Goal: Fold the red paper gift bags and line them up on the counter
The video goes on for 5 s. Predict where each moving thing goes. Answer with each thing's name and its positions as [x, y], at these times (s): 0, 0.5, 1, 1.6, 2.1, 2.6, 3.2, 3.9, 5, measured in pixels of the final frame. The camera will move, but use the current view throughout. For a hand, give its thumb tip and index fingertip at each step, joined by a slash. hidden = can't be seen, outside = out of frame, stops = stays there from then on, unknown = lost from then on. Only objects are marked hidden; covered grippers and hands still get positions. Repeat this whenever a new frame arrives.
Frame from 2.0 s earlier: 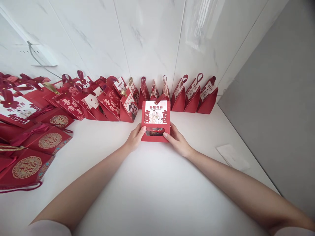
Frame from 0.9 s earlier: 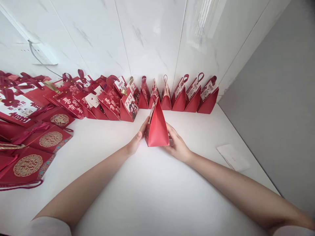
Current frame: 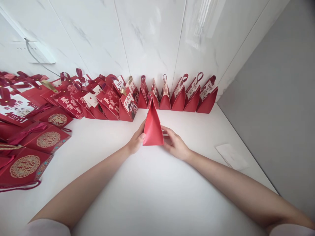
red paper gift bag with white illustrated card: [153, 127] [153, 126] [153, 126] [153, 126] [152, 127] [152, 127] [156, 131] [151, 131] [154, 134]
white wipe sheet: [232, 157] hidden hidden [220, 108] [216, 102] [218, 107] [220, 116] [224, 139] [224, 139]
left hand: [145, 133]/[155, 121] [145, 132]/[150, 118] [145, 132]/[149, 117] [145, 133]/[149, 118] [142, 134]/[150, 121] [143, 133]/[150, 121] [150, 138]/[154, 119] [142, 130]/[144, 120] [150, 135]/[148, 125]
right hand: [162, 142]/[159, 127] [201, 145]/[201, 135] [213, 150]/[216, 137] [212, 113]/[214, 108] [207, 105]/[205, 101] [208, 108]/[209, 103] [201, 128]/[204, 126] [158, 139]/[168, 116] [177, 123]/[165, 117]

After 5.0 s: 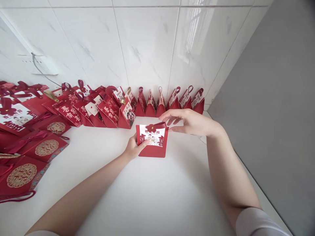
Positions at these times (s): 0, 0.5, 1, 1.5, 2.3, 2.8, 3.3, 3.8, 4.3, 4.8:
red paper gift bag with white illustrated card: [152, 140] [151, 140] [149, 142] [153, 143] [148, 141] [146, 143] [149, 143] [148, 145] stops
left hand: [148, 141]/[147, 132] [141, 134]/[143, 127] [144, 147]/[135, 123] [150, 146]/[150, 132] [138, 135]/[138, 128] [137, 133]/[141, 128] [139, 137]/[141, 132] [147, 134]/[145, 127] [148, 131]/[142, 137] [145, 134]/[142, 138]
right hand: [172, 130]/[162, 125] [164, 137]/[164, 133] [160, 146]/[164, 138] [152, 116]/[161, 118] [164, 132]/[158, 131] [162, 138]/[163, 137] [155, 123]/[154, 117] [153, 129]/[153, 130] [156, 134]/[153, 133] [154, 134]/[155, 139]

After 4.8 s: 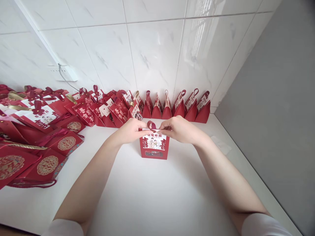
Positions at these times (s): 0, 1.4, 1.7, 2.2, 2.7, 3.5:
right hand: [160, 132]/[162, 137] [155, 127]/[155, 129] [157, 127]/[159, 127] [160, 132]/[160, 133] [161, 132]/[160, 134] [162, 134]/[160, 134]

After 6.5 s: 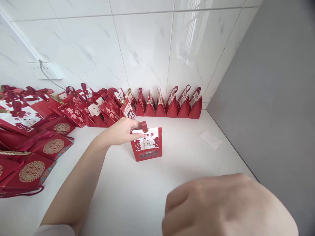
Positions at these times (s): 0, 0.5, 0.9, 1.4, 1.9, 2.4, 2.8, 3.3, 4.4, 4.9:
left hand: [144, 135]/[146, 132] [144, 129]/[135, 136] [144, 130]/[132, 136] [144, 130]/[135, 137] [144, 136]/[144, 135] [144, 134]/[140, 136] [148, 135]/[137, 138] [151, 138]/[135, 137] [150, 135]/[133, 135] [150, 138]/[142, 139]
right hand: outside [156, 130]/[151, 133] [154, 129]/[148, 133] [153, 132]/[149, 137] [151, 132]/[148, 133] [152, 132]/[150, 134] [146, 131]/[142, 122] [151, 124]/[147, 124] [164, 131]/[160, 130] [154, 123]/[150, 123]

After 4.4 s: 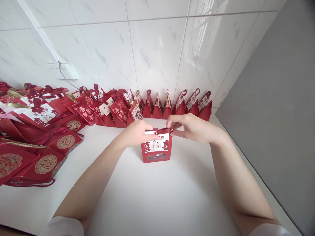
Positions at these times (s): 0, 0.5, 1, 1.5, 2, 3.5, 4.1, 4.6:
left hand: [160, 137]/[143, 136] [159, 140]/[151, 140] [155, 135]/[153, 135] [154, 132]/[152, 135] [156, 136]/[154, 135] [154, 133]/[152, 135] [154, 134]/[149, 138] [154, 134]/[146, 138]
right hand: [174, 133]/[170, 132] [165, 124]/[161, 124] [164, 129]/[158, 131] [161, 132]/[162, 133] [165, 133]/[161, 133] [158, 127]/[160, 131] [156, 129]/[161, 131] [155, 128]/[161, 131]

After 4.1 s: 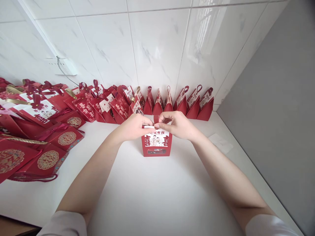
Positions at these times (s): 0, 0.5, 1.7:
left hand: [156, 130]/[150, 134] [155, 130]/[148, 134] [163, 133]/[148, 133]

